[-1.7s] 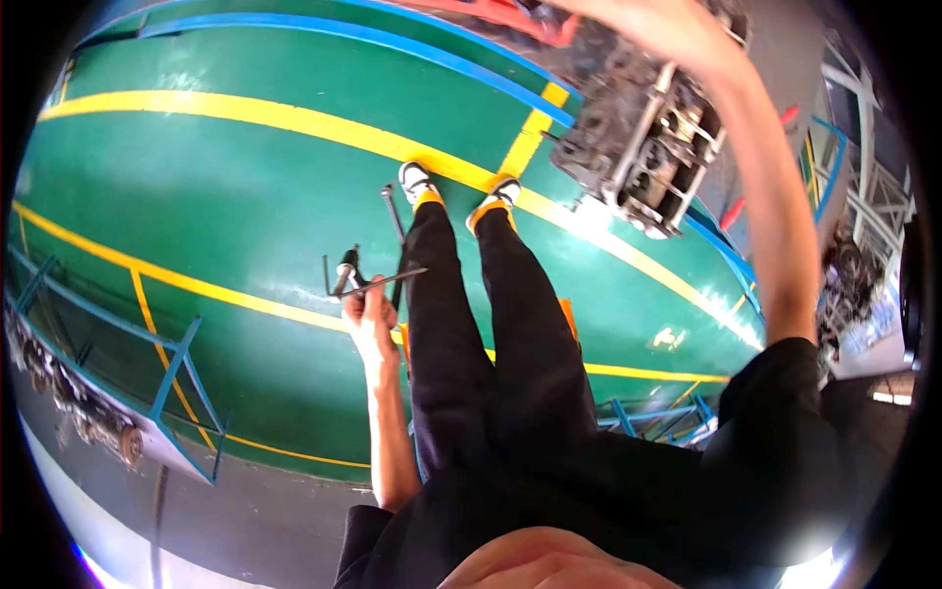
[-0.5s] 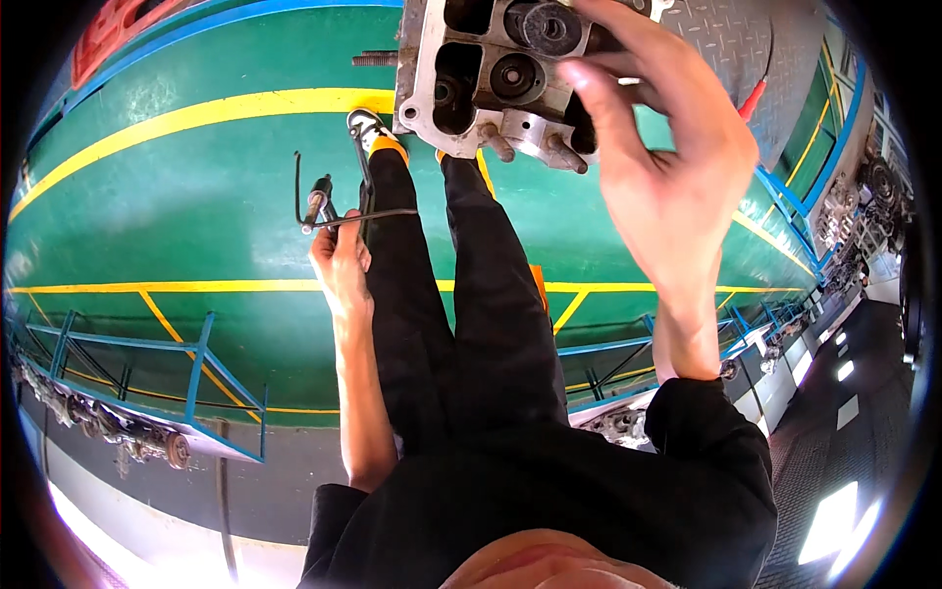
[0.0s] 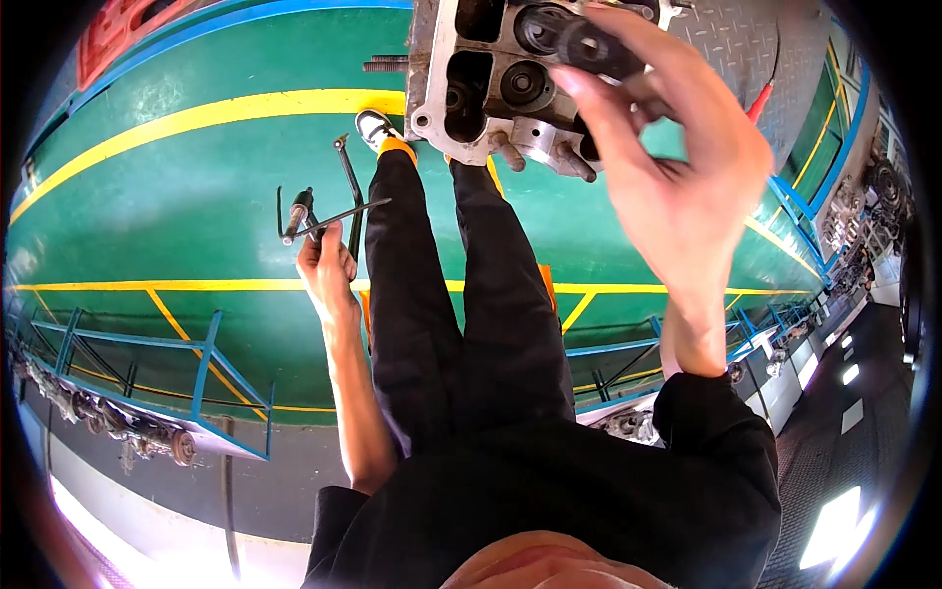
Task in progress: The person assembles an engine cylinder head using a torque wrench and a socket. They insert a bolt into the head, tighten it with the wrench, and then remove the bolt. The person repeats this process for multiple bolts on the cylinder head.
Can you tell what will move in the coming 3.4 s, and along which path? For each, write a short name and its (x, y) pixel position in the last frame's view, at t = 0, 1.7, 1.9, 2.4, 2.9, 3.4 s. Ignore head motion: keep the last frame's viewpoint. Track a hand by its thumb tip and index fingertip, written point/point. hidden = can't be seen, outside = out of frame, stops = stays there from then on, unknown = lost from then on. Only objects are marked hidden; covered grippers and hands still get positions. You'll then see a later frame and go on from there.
black C-shaped valve spring compressor: (327, 228) (218, 229) (257, 245) (516, 321) (685, 211) (687, 112)
black cylindrical compressor adapter: (593, 47) (548, 95) (548, 95) (548, 95) (548, 95) hidden
left hand: (335, 220)/(333, 244) (239, 237)/(223, 232) (266, 275)/(252, 280) (530, 352)/(534, 304) (561, 396)/(573, 367) (570, 207)/(536, 129)
right hand: (584, 87)/(602, 15) (658, 233)/(672, 208) (518, 294)/(514, 268) (503, 309)/(520, 285) (689, 181)/(698, 213) (681, 115)/(681, 88)

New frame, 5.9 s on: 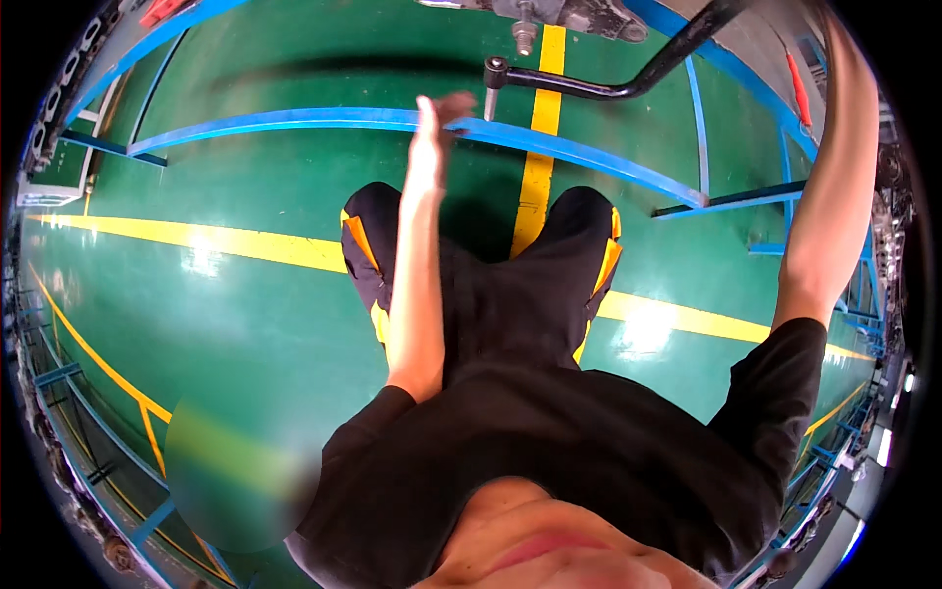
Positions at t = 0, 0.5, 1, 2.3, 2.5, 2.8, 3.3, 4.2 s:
black C-shaped valve spring compressor: hidden (703, 55) (724, 34) (732, 39) (711, 50) (717, 49) (711, 44) (737, 38)
left hand: (420, 93)/(470, 97) (476, 99)/(497, 126) (485, 94)/(496, 122) (479, 96)/(513, 98) (470, 90)/(506, 101) (472, 87)/(514, 93) (481, 97)/(508, 110) (488, 97)/(501, 126)

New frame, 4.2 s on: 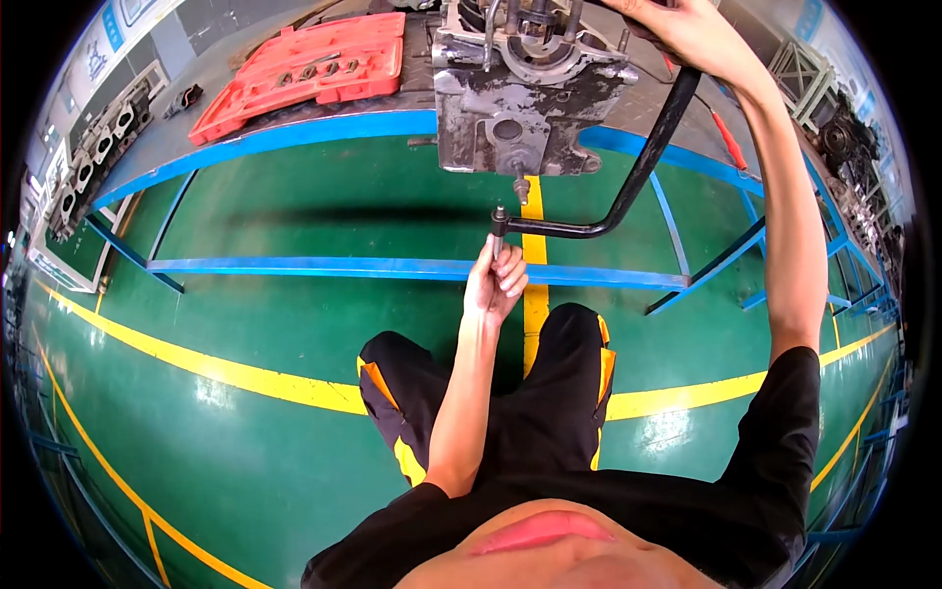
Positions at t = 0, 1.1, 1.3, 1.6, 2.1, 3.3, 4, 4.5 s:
left hand: (485, 239)/(499, 264) (496, 221)/(516, 232) (495, 232)/(511, 239) (496, 227)/(514, 247) (488, 231)/(504, 244) (491, 229)/(494, 264) (486, 223)/(500, 248) (488, 215)/(505, 229)

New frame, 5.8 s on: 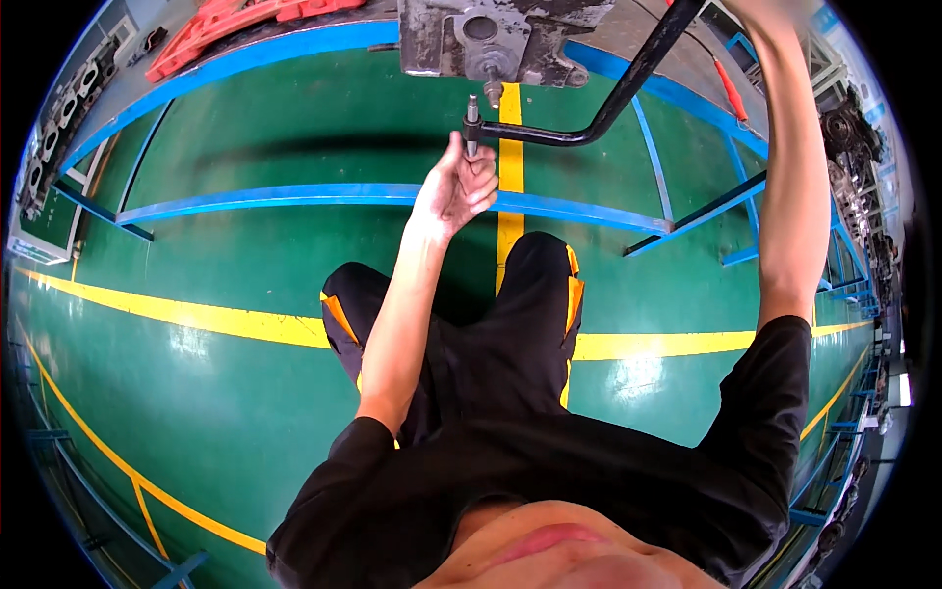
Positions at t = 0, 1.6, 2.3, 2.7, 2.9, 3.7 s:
black C-shaped valve spring compressor: (652, 52) (656, 74) (663, 62) stops
left hand: (459, 150)/(472, 162) (468, 121)/(497, 119) (489, 117)/(496, 116) (479, 109)/(493, 115) (464, 101)/(496, 112) (474, 103)/(480, 104)

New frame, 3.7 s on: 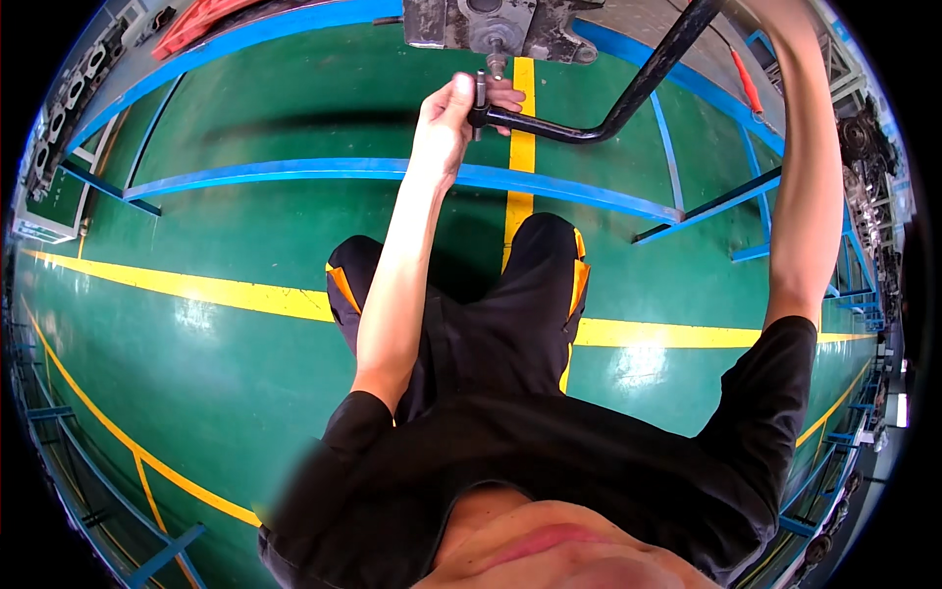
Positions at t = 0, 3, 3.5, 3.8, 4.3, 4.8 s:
black C-shaped valve spring compressor: (673, 47) (647, 72) (643, 74) (654, 64) (666, 41) (666, 40)
left hand: (480, 80)/(487, 81) (482, 92)/(478, 83) (477, 87)/(482, 80) (482, 89)/(483, 81) (455, 82)/(483, 86) (472, 103)/(463, 92)

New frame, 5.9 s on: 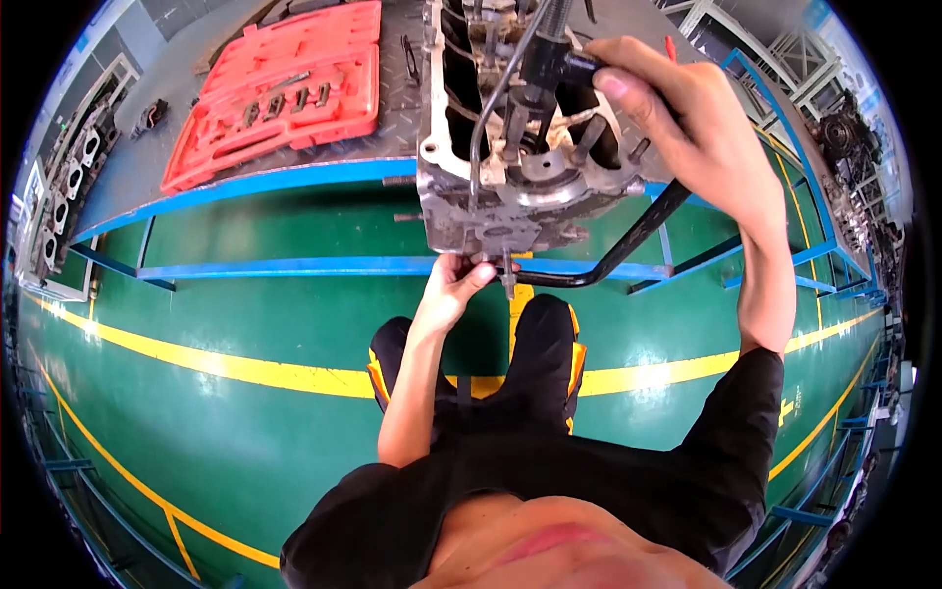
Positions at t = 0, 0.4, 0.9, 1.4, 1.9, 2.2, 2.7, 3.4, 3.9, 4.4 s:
black C-shaped valve spring compressor: (670, 202) (665, 204) (660, 216) (671, 215) (658, 228) (656, 225) (655, 229) (640, 241) (647, 233) (649, 230)
left hand: (492, 261)/(494, 248) (483, 258)/(496, 262) (481, 256)/(498, 260) (499, 261)/(507, 260) (489, 259)/(508, 246) (513, 263)/(513, 247) (504, 260)/(496, 248) (514, 253)/(497, 241) (504, 255)/(497, 240) (488, 266)/(497, 243)
right hand: (609, 84)/(590, 58) (599, 74)/(603, 64) (606, 86)/(612, 76) (613, 72)/(623, 68) (608, 67)/(609, 56) (608, 69)/(608, 58) (608, 76)/(620, 71) (617, 56)/(611, 25) (616, 66)/(618, 37) (605, 72)/(604, 64)

